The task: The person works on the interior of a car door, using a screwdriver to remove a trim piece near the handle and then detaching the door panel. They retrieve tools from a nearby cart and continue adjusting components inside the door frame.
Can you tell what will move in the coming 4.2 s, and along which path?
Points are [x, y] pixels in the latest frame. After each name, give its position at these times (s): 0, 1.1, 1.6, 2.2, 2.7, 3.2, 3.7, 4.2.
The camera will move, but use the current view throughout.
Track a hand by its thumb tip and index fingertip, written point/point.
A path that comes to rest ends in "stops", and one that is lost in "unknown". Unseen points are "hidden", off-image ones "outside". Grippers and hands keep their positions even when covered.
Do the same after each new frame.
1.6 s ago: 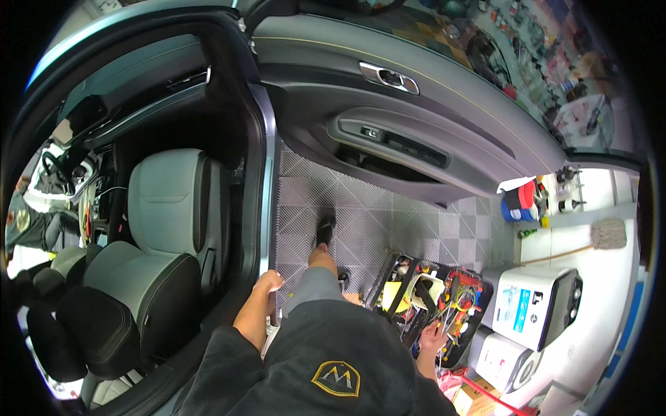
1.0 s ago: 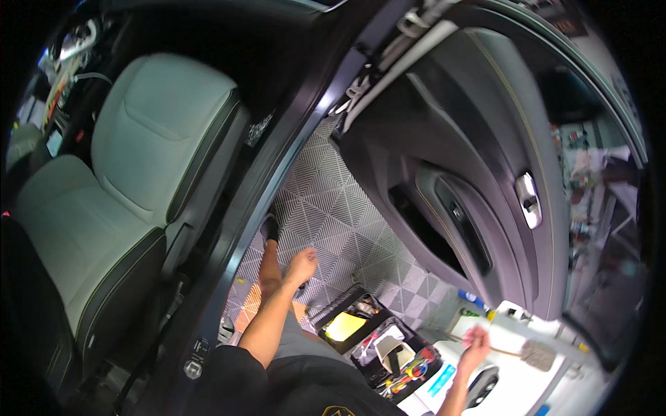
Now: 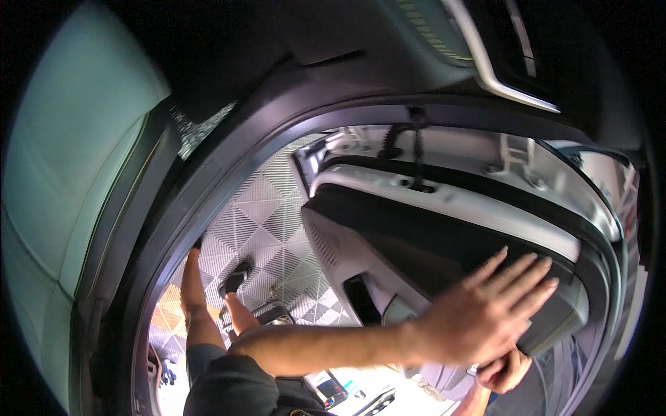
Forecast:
left hand: [523, 329]/[545, 275] [298, 224]/[307, 221] [280, 215]/[287, 208] [297, 206]/[312, 207] [254, 222]/[253, 224] [219, 302]/[214, 296] [295, 350]/[290, 341] [233, 346]/[224, 336]
right hand: [505, 357]/[512, 345] [484, 379]/[489, 369] [390, 404]/[391, 398] [349, 405]/[350, 400] [302, 411]/[297, 409] [297, 415]/[297, 412] [301, 412]/[300, 409] [312, 399]/[312, 396]

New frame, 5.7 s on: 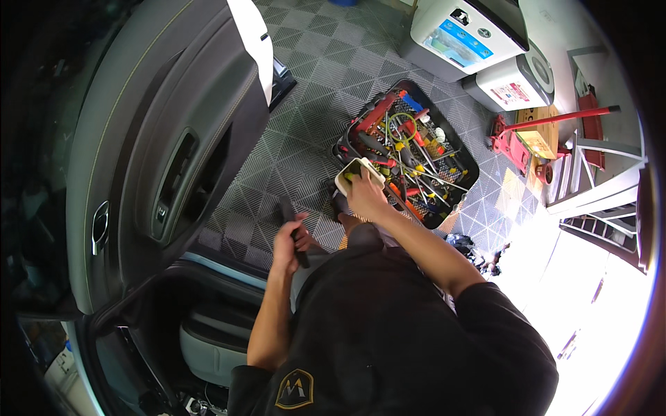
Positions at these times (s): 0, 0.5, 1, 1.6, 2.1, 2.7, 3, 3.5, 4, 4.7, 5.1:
dark gray plastic trim piece: [293, 231] [245, 258] [306, 217] [286, 226] [287, 230] [305, 221] [310, 215] [310, 228] [233, 204] hidden hidden
left hand: [298, 222]/[305, 216] [240, 242]/[249, 238] [301, 213]/[310, 210] [288, 217]/[293, 214] [284, 223]/[291, 221] [310, 208]/[312, 205] [314, 208]/[315, 202] [311, 226]/[309, 219] [233, 207]/[226, 201] [230, 198]/[219, 188] [268, 243]/[262, 235]
right hand: [352, 191]/[356, 183] [357, 183]/[360, 180] [306, 235]/[303, 232] [342, 211]/[335, 209] [402, 148]/[397, 144] [419, 185]/[416, 184] [411, 183]/[414, 184] [416, 177]/[418, 178] [428, 185]/[431, 186] [429, 209]/[432, 210] [432, 177]/[430, 176]

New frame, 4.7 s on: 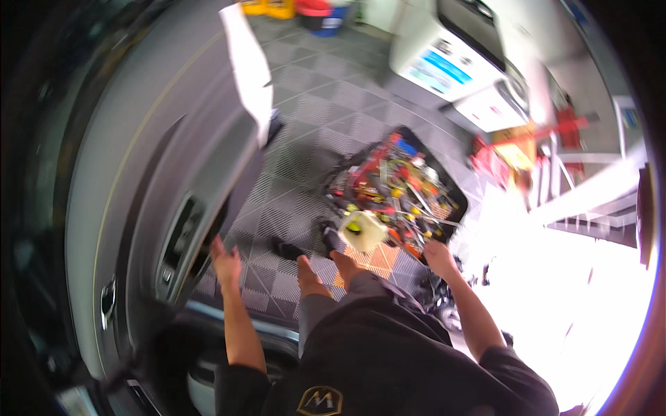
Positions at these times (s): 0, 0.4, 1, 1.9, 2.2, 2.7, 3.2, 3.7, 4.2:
long screwdriver with black and yellow handle: [398, 199] [398, 199] [398, 199] [398, 199] [398, 199] [398, 199] [418, 221] [409, 219] [415, 223]
left hand: [231, 248]/[218, 238] [273, 293]/[266, 284] [269, 278]/[266, 273] [282, 282]/[280, 282] [274, 289]/[271, 289] [276, 287]/[275, 288] [276, 293]/[274, 293] [284, 293]/[284, 296] [289, 289]/[289, 289]
right hand: [426, 250]/[428, 250] [428, 220]/[425, 219] [440, 215]/[437, 210] [423, 243]/[423, 234] [415, 253]/[414, 250] [434, 235]/[436, 235] [435, 242]/[434, 240] [415, 237]/[423, 223] [420, 242]/[426, 230]

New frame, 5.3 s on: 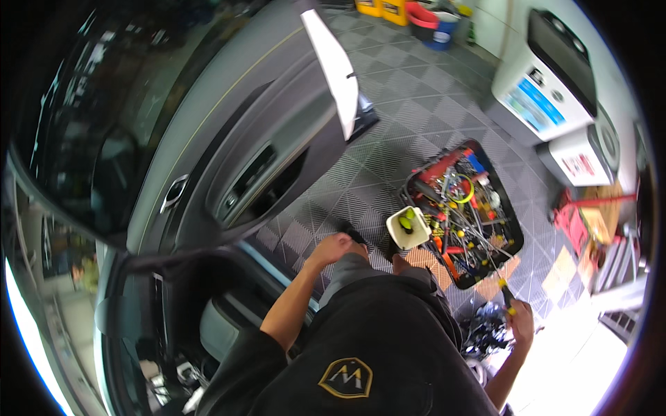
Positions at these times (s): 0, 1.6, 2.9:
long screwdriver with black and yellow handle: [503, 284] [320, 261] [475, 255]
left hand: [350, 242]/[349, 239] [297, 200]/[301, 205] [328, 262]/[324, 264]
right hand: [515, 300]/[509, 309] [366, 279]/[378, 271] [454, 271]/[461, 258]

